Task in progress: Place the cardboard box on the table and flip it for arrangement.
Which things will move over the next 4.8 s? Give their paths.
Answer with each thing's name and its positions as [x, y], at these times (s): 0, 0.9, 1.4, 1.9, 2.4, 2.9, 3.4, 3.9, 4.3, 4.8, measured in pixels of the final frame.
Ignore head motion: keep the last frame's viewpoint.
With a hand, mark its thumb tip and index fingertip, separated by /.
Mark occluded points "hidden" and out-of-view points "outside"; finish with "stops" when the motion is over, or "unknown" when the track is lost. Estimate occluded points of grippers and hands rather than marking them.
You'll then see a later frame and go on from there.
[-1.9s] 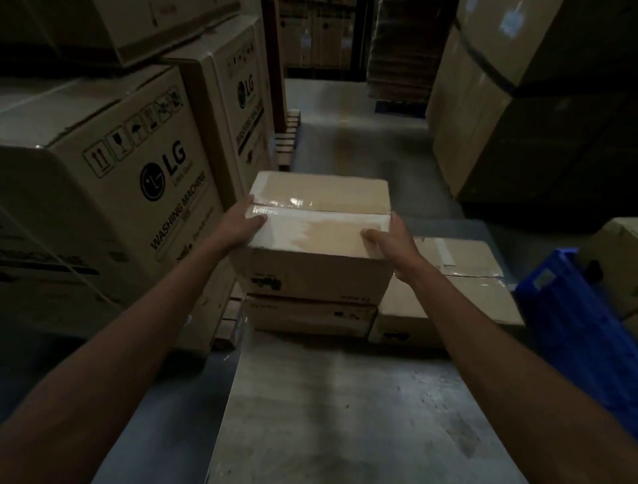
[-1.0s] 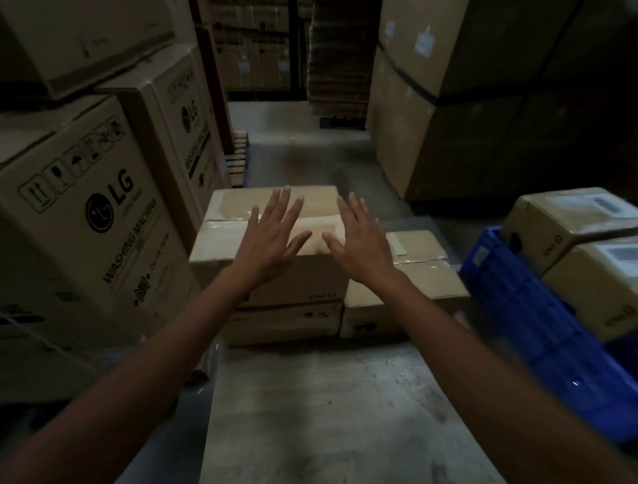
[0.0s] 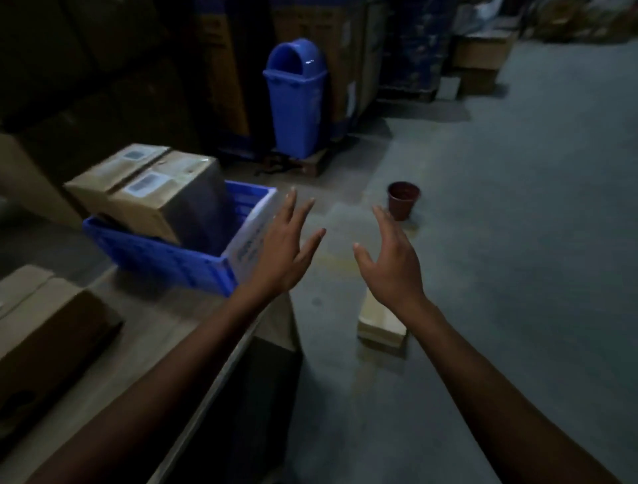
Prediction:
taped cardboard box with large torn patches: [383, 321] [383, 321] [383, 321] [389, 298] [404, 270] [391, 239] [317, 308] [166, 412] [114, 422] [80, 411]
left hand: [325, 229]/[313, 200] [365, 232]/[366, 243] [363, 285]/[361, 292] [364, 293]/[364, 299] [375, 249]/[383, 249] [357, 220]/[340, 217] [260, 305]/[208, 311] outside outside [131, 395]/[125, 397]
right hand: [356, 244]/[375, 205] [439, 251]/[429, 262] [414, 301]/[408, 308] [415, 301]/[408, 311] [433, 251]/[437, 249] [419, 216]/[419, 213] [344, 266]/[340, 252] [203, 352]/[190, 305] [143, 350]/[121, 323] [137, 375]/[126, 351]

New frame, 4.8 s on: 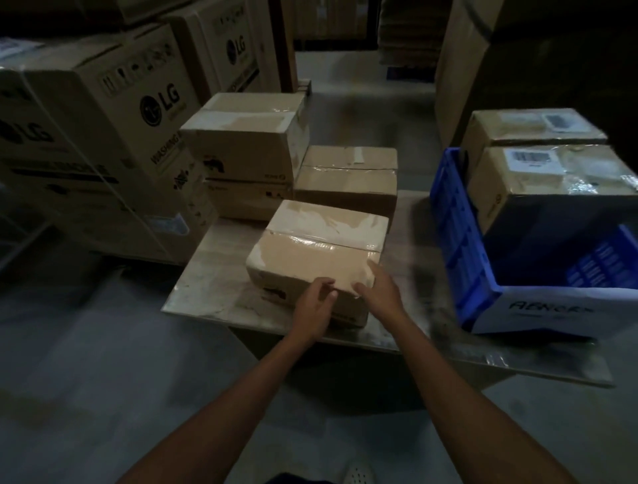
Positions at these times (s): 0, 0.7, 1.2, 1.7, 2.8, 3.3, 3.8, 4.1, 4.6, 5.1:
left hand: [336, 293]/[335, 286] [283, 265]/[276, 255] [287, 249]/[286, 230] [282, 256]/[285, 235] [304, 236]/[304, 210] [323, 234]/[322, 210] [322, 239]/[316, 217] [321, 251]/[316, 226] [319, 265]/[319, 243] [299, 263]/[303, 241]
right hand: [352, 283]/[366, 262] [336, 276]/[351, 257] [287, 257]/[303, 233] [284, 256]/[295, 237] [308, 237]/[328, 214] [328, 236]/[346, 215] [328, 239]/[349, 219] [326, 250]/[347, 230] [324, 263]/[345, 247] [312, 270]/[320, 251]

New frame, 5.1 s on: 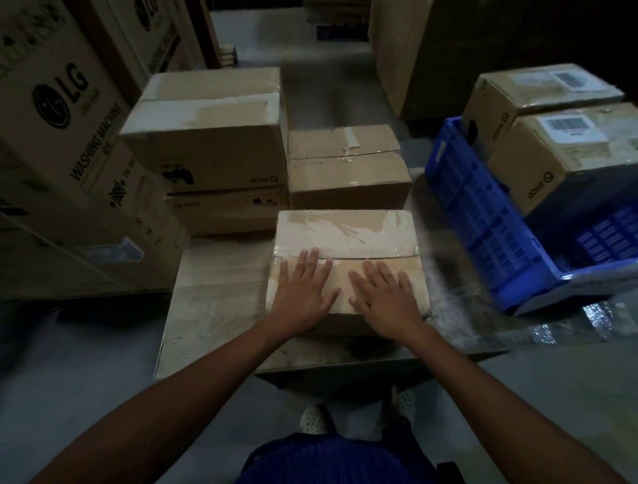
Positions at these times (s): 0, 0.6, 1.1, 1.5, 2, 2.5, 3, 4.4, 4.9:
taped cardboard box with large torn patches: [346, 271] [347, 272] [346, 271] [345, 270] [346, 270] [348, 232] [356, 256] [354, 247] [355, 248]
left hand: [337, 287]/[328, 256] [327, 298]/[315, 247] [302, 295]/[317, 237] [315, 284]/[329, 224] [305, 210]/[290, 206] [278, 204]/[276, 204] [285, 248]/[281, 246] [306, 235]/[305, 207] [327, 223]/[323, 200]
right hand: [353, 293]/[353, 266] [332, 300]/[331, 267] [370, 291]/[354, 250] [369, 284]/[357, 234] [385, 217]/[401, 205] [416, 207]/[432, 195] [416, 250]/[429, 233] [302, 239]/[310, 204] [328, 227]/[345, 196]

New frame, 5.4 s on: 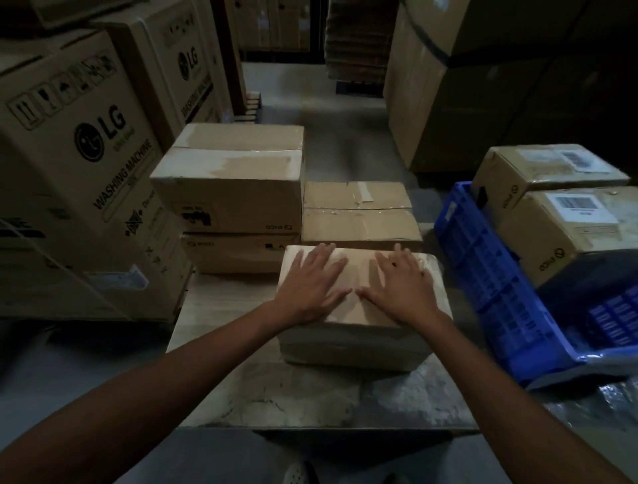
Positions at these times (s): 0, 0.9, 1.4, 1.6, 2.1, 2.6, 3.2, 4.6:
taped cardboard box with large torn patches: [361, 306] [362, 309] [362, 311] [361, 311] [360, 311] [356, 314] [368, 325] [355, 333]
left hand: [348, 287]/[346, 256] [356, 299]/[355, 274] [358, 309]/[359, 294] [360, 308]/[358, 292] [341, 285]/[336, 256] [308, 267]/[280, 248] [292, 305]/[279, 306] [317, 353]/[318, 291]
right hand: [358, 286]/[375, 250] [368, 299]/[383, 270] [390, 312]/[391, 295] [387, 310]/[392, 289] [385, 287]/[405, 259] [409, 283]/[431, 267] [433, 315]/[454, 300] [321, 361]/[325, 303]

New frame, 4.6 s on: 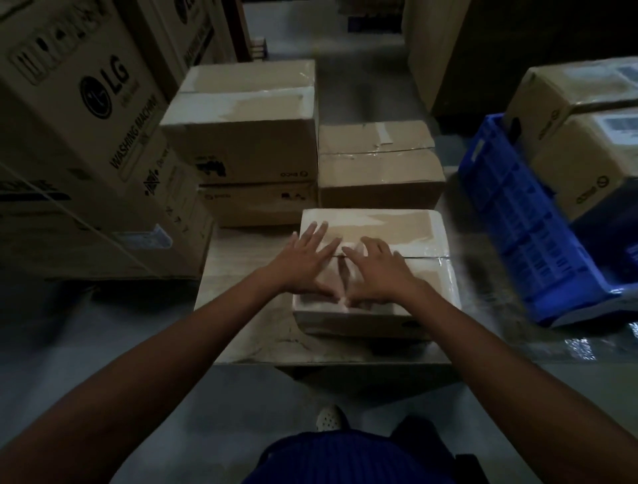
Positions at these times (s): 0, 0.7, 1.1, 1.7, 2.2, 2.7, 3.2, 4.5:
taped cardboard box with large torn patches: [376, 273] [370, 270] [373, 270] [374, 270] [374, 270] [374, 270] [373, 270] [378, 242]
left hand: [338, 293]/[337, 235] [333, 286]/[348, 223] [344, 279]/[359, 219] [360, 279]/[362, 223] [373, 283]/[388, 225] [393, 293]/[402, 243] [391, 275]/[387, 243] [326, 236]/[315, 205]
right hand: [343, 300]/[344, 246] [367, 285]/[350, 225] [388, 280]/[372, 225] [395, 282]/[379, 230] [412, 276]/[403, 225] [420, 293]/[410, 247] [395, 280]/[404, 250] [382, 222]/[394, 197]

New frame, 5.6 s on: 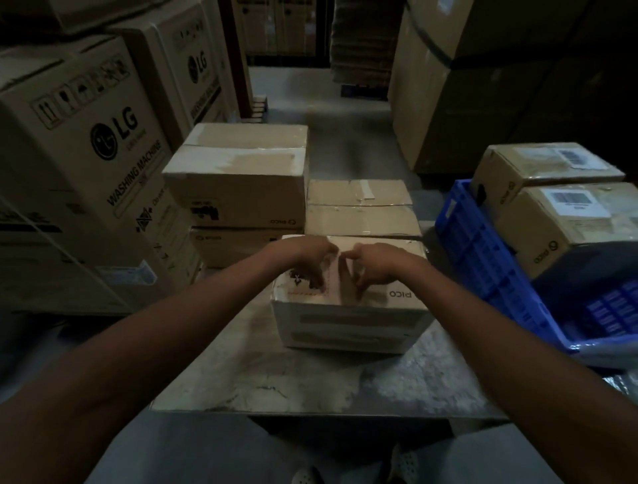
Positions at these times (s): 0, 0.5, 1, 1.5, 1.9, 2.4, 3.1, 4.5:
taped cardboard box with large torn patches: [352, 293] [355, 293] [353, 293] [355, 292] [356, 292] [369, 285] [373, 298] [352, 291]
left hand: [326, 287]/[336, 257] [361, 291]/[368, 258] [366, 284]/[369, 257] [347, 264]/[346, 244] [322, 257]/[310, 235] [327, 252]/[303, 237] [350, 229]/[356, 228] [351, 261]/[349, 235]
right hand: [354, 293]/[341, 259] [389, 297]/[375, 257] [390, 288]/[387, 265] [362, 262]/[372, 250] [348, 277]/[357, 254] [409, 251]/[431, 237] [420, 242]/[413, 240] [357, 267]/[360, 242]

